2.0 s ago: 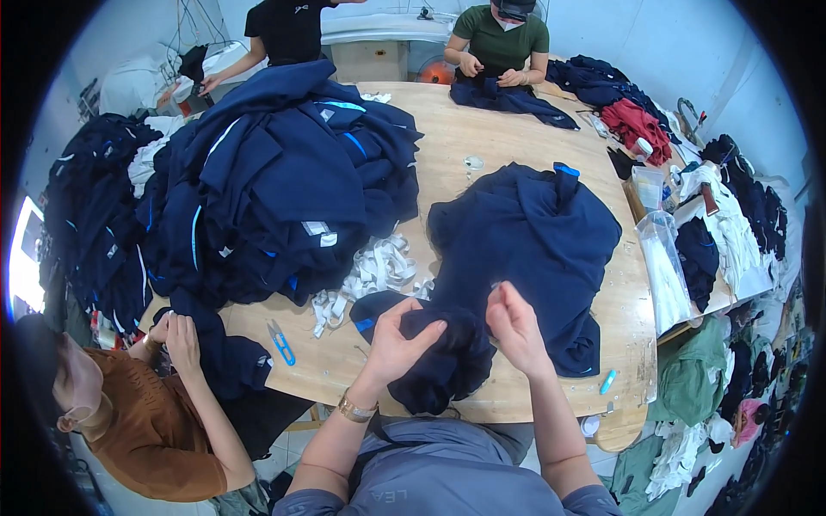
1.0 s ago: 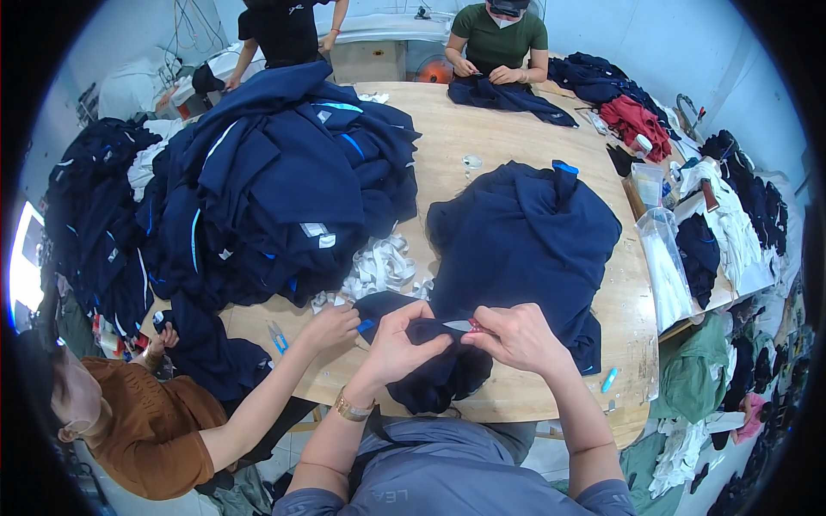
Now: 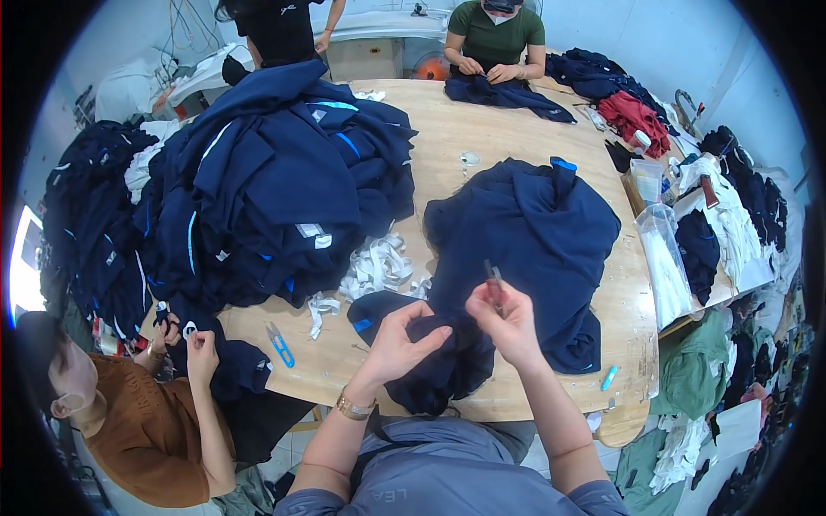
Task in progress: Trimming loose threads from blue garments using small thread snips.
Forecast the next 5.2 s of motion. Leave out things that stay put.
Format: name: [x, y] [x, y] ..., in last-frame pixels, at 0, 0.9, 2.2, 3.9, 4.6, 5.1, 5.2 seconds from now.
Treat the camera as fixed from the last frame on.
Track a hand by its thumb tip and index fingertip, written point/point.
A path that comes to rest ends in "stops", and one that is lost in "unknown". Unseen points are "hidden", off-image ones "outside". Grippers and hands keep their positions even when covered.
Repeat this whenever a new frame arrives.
navy blue shorts: [439, 359] [434, 361] [430, 360] [426, 358] stops
red thread snips: [494, 286] [464, 330] [463, 306] [458, 318] [474, 285] [475, 310] [483, 311]
left hand: [448, 332]/[435, 331] [449, 340]/[441, 334] [448, 336]/[437, 315] [434, 325]/[434, 313] [403, 325]/[406, 311] [435, 346]/[423, 301] [433, 339]/[423, 307]
right hand: [471, 304]/[472, 307] [459, 343]/[483, 331] [453, 316]/[451, 314] [451, 330]/[477, 324] [450, 318]/[467, 300] [454, 333]/[465, 314] [461, 331]/[472, 312]

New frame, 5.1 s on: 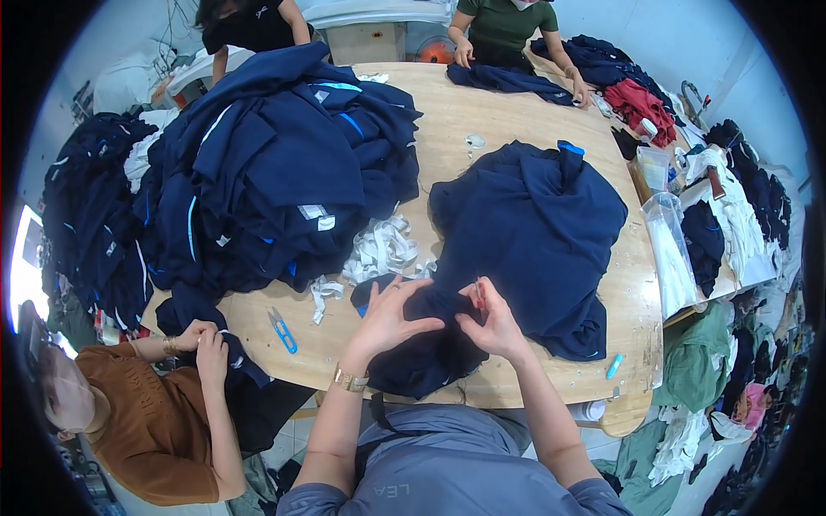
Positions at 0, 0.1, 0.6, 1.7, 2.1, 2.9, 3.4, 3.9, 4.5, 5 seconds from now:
red thread snips: [480, 294] [489, 295] [482, 284] [527, 282] [465, 308] [481, 292] [467, 345] [470, 301] stops
left hand: [440, 331]/[426, 284] [438, 324]/[427, 291] [441, 320]/[439, 295] [440, 313]/[433, 297] [436, 319]/[434, 296] [442, 319]/[435, 297] [442, 314]/[429, 298] [442, 314]/[430, 298] [444, 319]/[436, 301] [411, 298]/[417, 279]
right hand: [459, 317]/[470, 298] [466, 315]/[478, 296] [455, 303]/[476, 295] [490, 314]/[507, 307] [453, 323]/[481, 314] [458, 310]/[478, 295] [453, 330]/[453, 322] [460, 312]/[479, 304] [456, 314]/[477, 305] [448, 328]/[468, 306]

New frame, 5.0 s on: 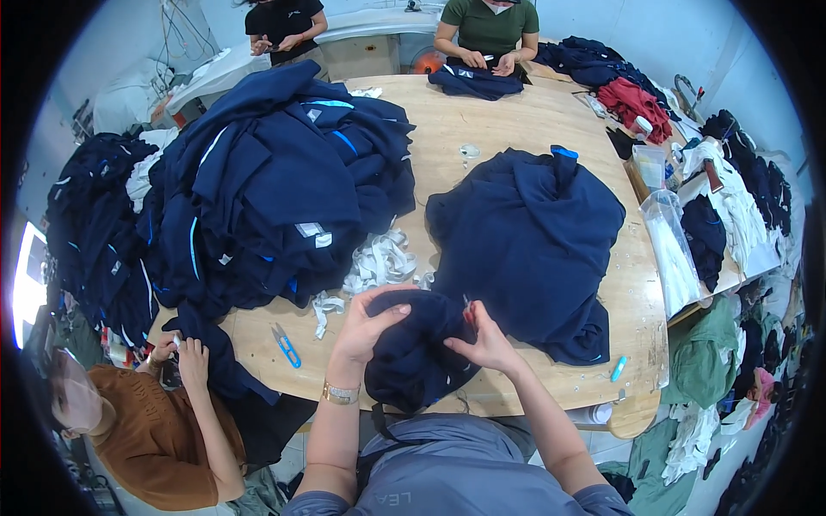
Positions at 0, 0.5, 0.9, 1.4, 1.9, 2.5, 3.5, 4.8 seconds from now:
navy blue shorts: [421, 351] [432, 336] [431, 344] [429, 350] [432, 344] [418, 348] [412, 344] [421, 337]
red thread snips: [469, 311] [507, 276] [461, 293] [440, 307] [503, 267] [478, 327] [448, 317] [475, 357]
left hand: [410, 311]/[415, 292] [406, 308]/[404, 292] [420, 314]/[419, 295] [425, 319]/[426, 298] [412, 316]/[411, 296] [399, 339]/[386, 307] [390, 311]/[377, 300] [398, 312]/[401, 318]
right hand: [449, 339]/[467, 316] [483, 304]/[499, 292] [454, 311]/[476, 300] [435, 323]/[461, 310] [481, 277]/[492, 282] [464, 346]/[478, 330] [441, 327]/[458, 314] [456, 356]/[478, 349]

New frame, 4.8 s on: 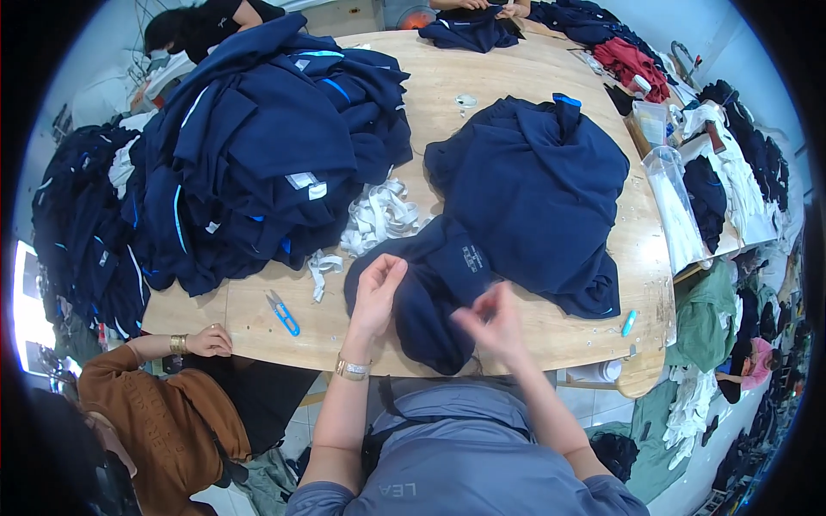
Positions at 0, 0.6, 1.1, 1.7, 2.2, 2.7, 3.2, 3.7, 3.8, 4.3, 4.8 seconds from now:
navy blue shorts: [429, 290] [473, 280] [482, 286] [467, 323] [464, 319] [466, 319] [480, 321] [482, 300] [494, 291] [594, 235] [631, 333]
red thread snips: [488, 310] [643, 262] [690, 286] [617, 244] [521, 297] [531, 276] [537, 302] [534, 240] [585, 206] [746, 105] hidden
left hand: [404, 264]/[407, 270] [484, 322]/[469, 289] [457, 333]/[448, 312] [415, 271]/[403, 266] [444, 310]/[428, 298] [415, 289]/[407, 274] [460, 293]/[460, 278] [460, 219]/[463, 235] [433, 189]/[434, 214] [389, 124]/[345, 118] [277, 44]/[221, 78]
right hand: [468, 309]/[491, 301] [604, 241]/[620, 266] [664, 261]/[664, 289] [596, 235]/[599, 238] [507, 301]/[519, 309] [521, 277]/[535, 286] [528, 295]/[533, 295] [519, 239]/[525, 241] [552, 215]/[571, 229] [720, 93]/[735, 126] [787, 197]/[787, 229]

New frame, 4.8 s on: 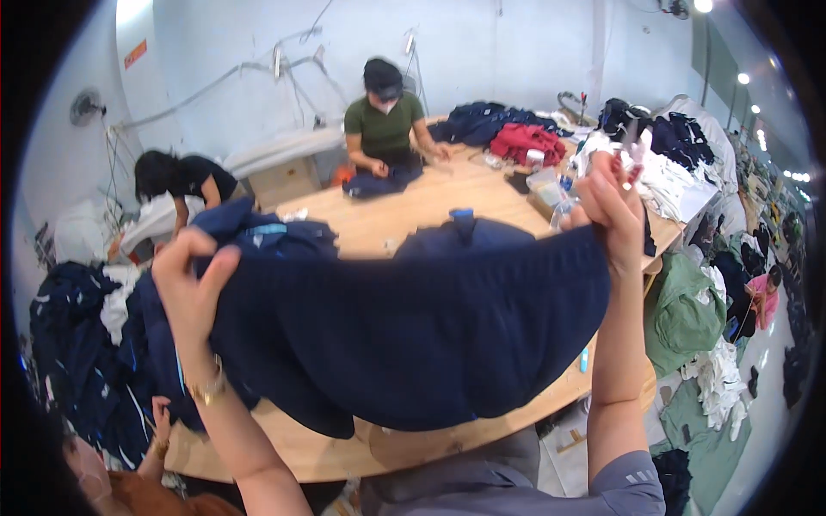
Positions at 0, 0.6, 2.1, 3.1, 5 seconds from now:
navy blue shorts: [407, 329] [408, 394] [594, 386] [405, 336] [402, 412]
red thread snips: [630, 157] [497, 301] hidden hidden [496, 382]
bunch of white fabric strips: hidden hidden [350, 335] [355, 308] [355, 308]
left hand: [242, 245]/[216, 260] [423, 381]/[412, 372] [364, 337]/[347, 328] [288, 333]/[293, 335] [414, 431]/[403, 415]
right hand: [581, 172]/[605, 190] [481, 304]/[497, 313] [692, 229]/[689, 245] [598, 192]/[592, 220] [466, 399]/[494, 400]

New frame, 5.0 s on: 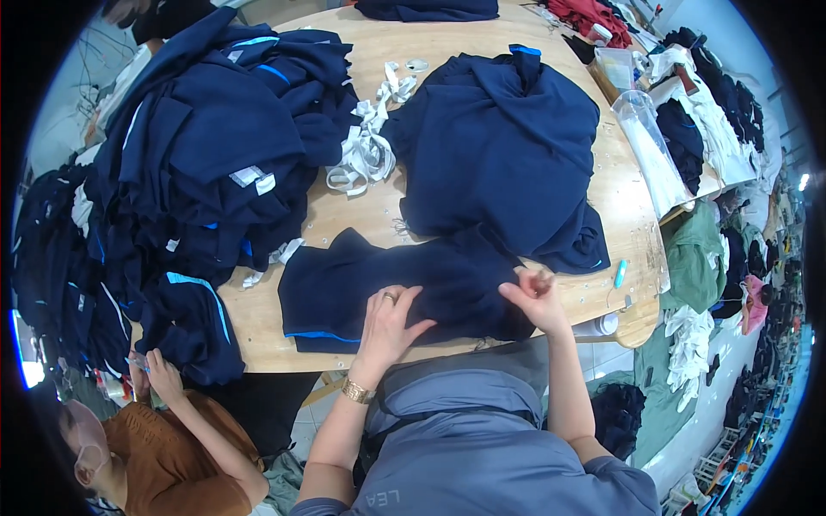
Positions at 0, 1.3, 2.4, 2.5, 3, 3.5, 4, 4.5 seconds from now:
red thread snips: [538, 277] [555, 248] [435, 286] [435, 287] [553, 237] [519, 243] [457, 273] [473, 260]
left hand: [427, 317]/[418, 295] [398, 283]/[396, 286] [395, 279]/[403, 271] [398, 279]/[406, 271] [283, 281]/[282, 276] [318, 293]/[311, 294] [451, 375]/[448, 365] [351, 304]/[401, 298]
right hand: [499, 289]/[530, 299] [514, 244]/[536, 264] [422, 296]/[454, 296] [424, 296]/[454, 296] [536, 237]/[547, 250] [497, 243]/[511, 256] [430, 315]/[454, 282] [449, 264]/[468, 260]

